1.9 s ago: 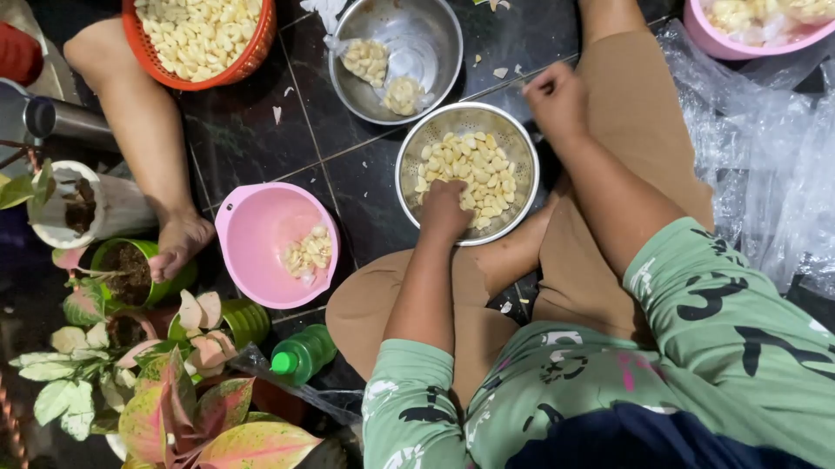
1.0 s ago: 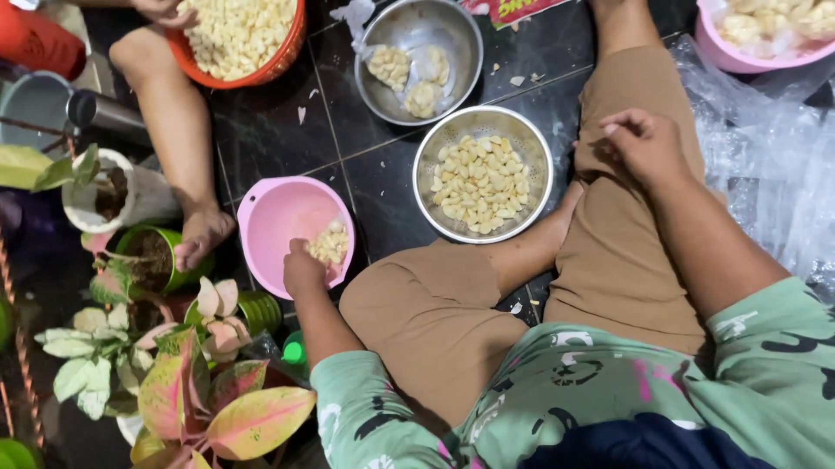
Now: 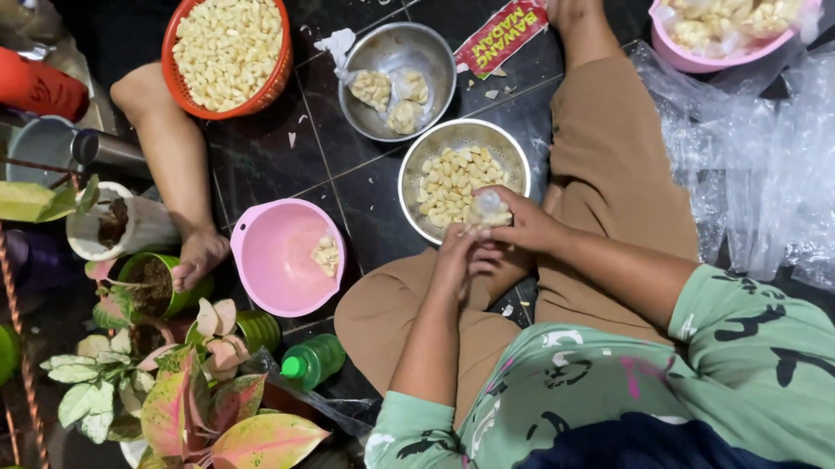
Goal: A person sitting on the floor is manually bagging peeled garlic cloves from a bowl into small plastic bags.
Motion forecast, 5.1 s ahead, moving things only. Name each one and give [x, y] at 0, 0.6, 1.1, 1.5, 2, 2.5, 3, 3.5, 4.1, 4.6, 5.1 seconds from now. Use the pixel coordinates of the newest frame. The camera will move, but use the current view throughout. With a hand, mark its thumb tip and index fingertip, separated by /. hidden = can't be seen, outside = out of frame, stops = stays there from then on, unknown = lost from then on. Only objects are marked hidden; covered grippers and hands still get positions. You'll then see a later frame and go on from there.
small clear plastic garlic bag: [488, 211] [478, 224] [499, 214] [484, 231] [506, 195] [510, 188] [509, 181] [430, 201] [470, 209] stops
left hand: [471, 228]/[470, 225] [448, 219]/[448, 217] [394, 218]/[390, 194] [506, 238]/[479, 197] [507, 233]/[493, 213] [492, 228]/[477, 207] [477, 223]/[459, 201] [405, 220]/[375, 205] [478, 227]/[459, 191] [473, 217]/[455, 197] [453, 206]/[448, 201]
right hand: [483, 237]/[474, 193] [492, 241]/[481, 205] [499, 234]/[490, 200] [488, 216]/[477, 206] [557, 138]/[517, 144] [539, 140]/[544, 147] [563, 123]/[555, 131] [516, 160]/[516, 158] [487, 218]/[477, 186] [496, 198]/[492, 185] [492, 204]/[491, 197]

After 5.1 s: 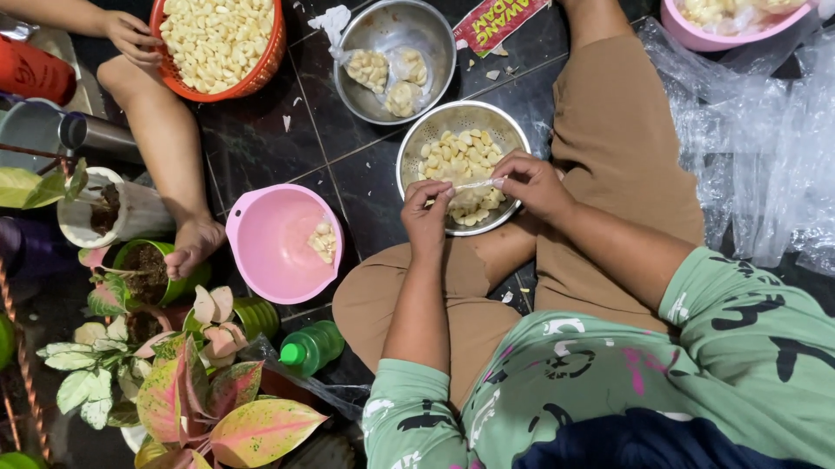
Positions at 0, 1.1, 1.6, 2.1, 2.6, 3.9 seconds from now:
small clear plastic garlic bag: [474, 194] [475, 173] [463, 173] [428, 159] [578, 87] [582, 18]
left hand: [451, 189]/[447, 183] [395, 188]/[386, 173] [404, 184]/[395, 168] [419, 181]/[421, 173] [516, 199]/[500, 167] [284, 231]/[270, 215]
right hand: [491, 186]/[490, 179] [492, 146]/[488, 145] [464, 126]/[458, 128] [501, 93]/[493, 88] [625, 95]/[622, 93] [644, 43]/[639, 31]

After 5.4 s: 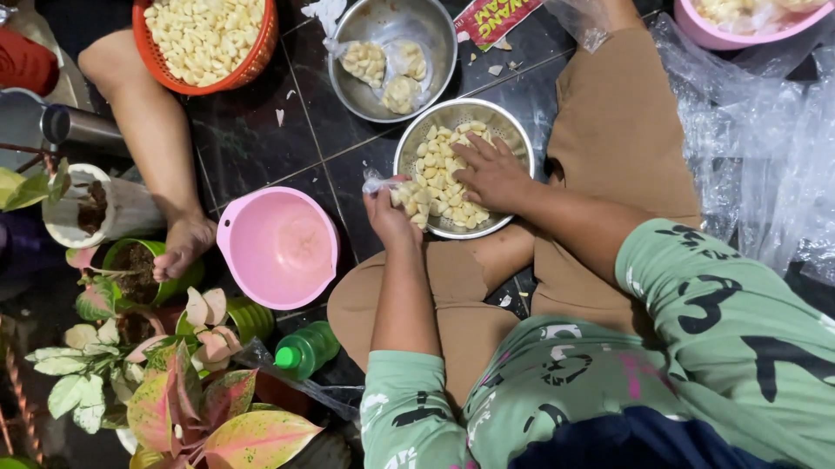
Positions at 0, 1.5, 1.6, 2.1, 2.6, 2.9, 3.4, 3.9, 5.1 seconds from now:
small clear plastic garlic bag: [408, 199] [462, 209] [460, 209] [464, 208] [461, 213] [465, 218] [466, 221] [458, 216] [394, 203]
left hand: [381, 189]/[375, 182] [468, 185]/[458, 172] [457, 181]/[448, 170] [471, 187]/[456, 173] [461, 184]/[456, 170] [469, 190]/[463, 178] [470, 188]/[468, 184] [450, 181]/[455, 179] [346, 181]/[347, 169]
right hand: [466, 197]/[459, 177] [475, 160]/[474, 168] [476, 164]/[476, 170] [474, 170]/[477, 172] [477, 169]/[477, 167] [474, 179]/[473, 172] [474, 176]/[478, 175] [551, 100]/[559, 118] [461, 203]/[458, 183]

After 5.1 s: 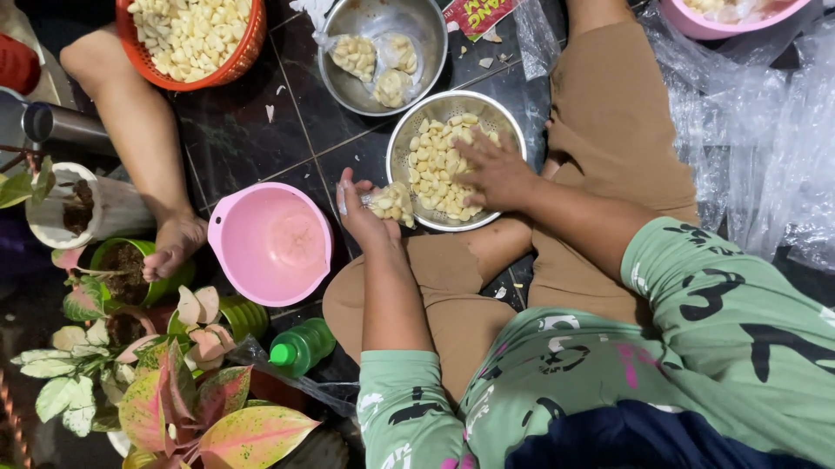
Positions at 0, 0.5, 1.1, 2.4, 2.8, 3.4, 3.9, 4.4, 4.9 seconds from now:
small clear plastic garlic bag: [390, 202] [391, 200] [396, 200] [403, 201] [402, 200] [427, 203] [457, 207] stops
left hand: [342, 181]/[342, 168] [343, 181]/[345, 169] [349, 178]/[352, 167] [362, 174]/[365, 164] [361, 177]/[364, 167] [413, 170]/[403, 164] [459, 180]/[452, 168] stops
right hand: [458, 201]/[455, 181] [476, 163]/[475, 131] [462, 188]/[462, 172] [447, 188]/[445, 171] [449, 189]/[450, 178] [466, 165]/[465, 162] [473, 175]/[470, 167] [472, 176]/[473, 166] [468, 183]/[467, 168]

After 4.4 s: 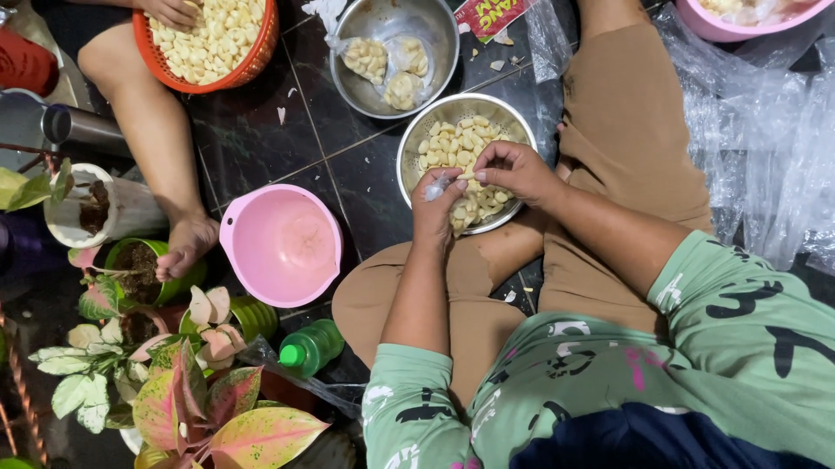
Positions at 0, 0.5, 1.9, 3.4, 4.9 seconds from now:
small clear plastic garlic bag: [463, 208] [464, 209] [421, 198] [484, 184] [480, 171]
left hand: [469, 182]/[456, 169] [467, 183]/[453, 167] [393, 172]/[396, 173] [487, 186]/[483, 179] [458, 183]/[474, 180]
right hand: [478, 177]/[479, 167] [473, 184]/[473, 169] [492, 168]/[486, 146] [500, 138]/[501, 142] [472, 177]/[475, 164]

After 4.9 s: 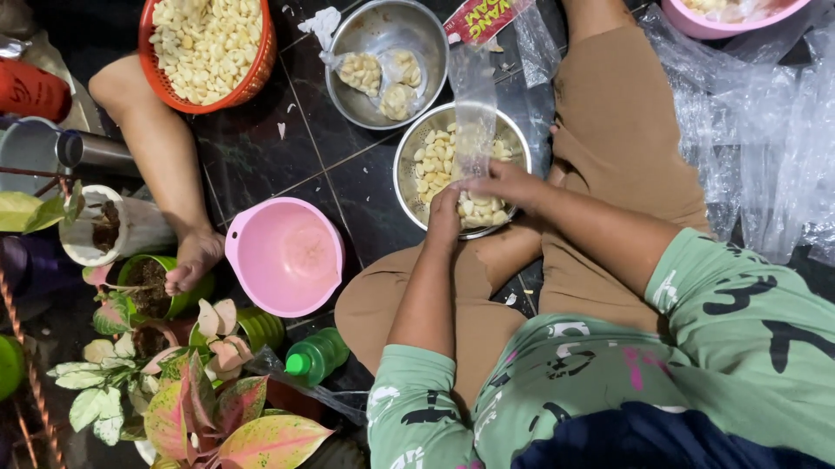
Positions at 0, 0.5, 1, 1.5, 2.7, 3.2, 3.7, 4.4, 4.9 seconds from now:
small clear plastic garlic bag: [476, 176] [508, 194] [500, 190] [479, 177] [497, 173] [410, 176] [463, 189] stops
left hand: [454, 188]/[471, 185] [501, 217]/[506, 203] [491, 214]/[501, 200] [463, 183]/[477, 173] [474, 221]/[469, 176] [398, 191]/[364, 165] [473, 199]/[455, 168] [445, 181]/[441, 168] [442, 178]/[445, 180]
right hand: [468, 182]/[471, 169] [517, 112]/[499, 118] [560, 81]/[516, 91] [488, 160]/[492, 155] [577, 78]/[564, 75] [498, 163]/[496, 157] [474, 179]/[469, 171] [484, 160]/[481, 164] [474, 187]/[470, 162]

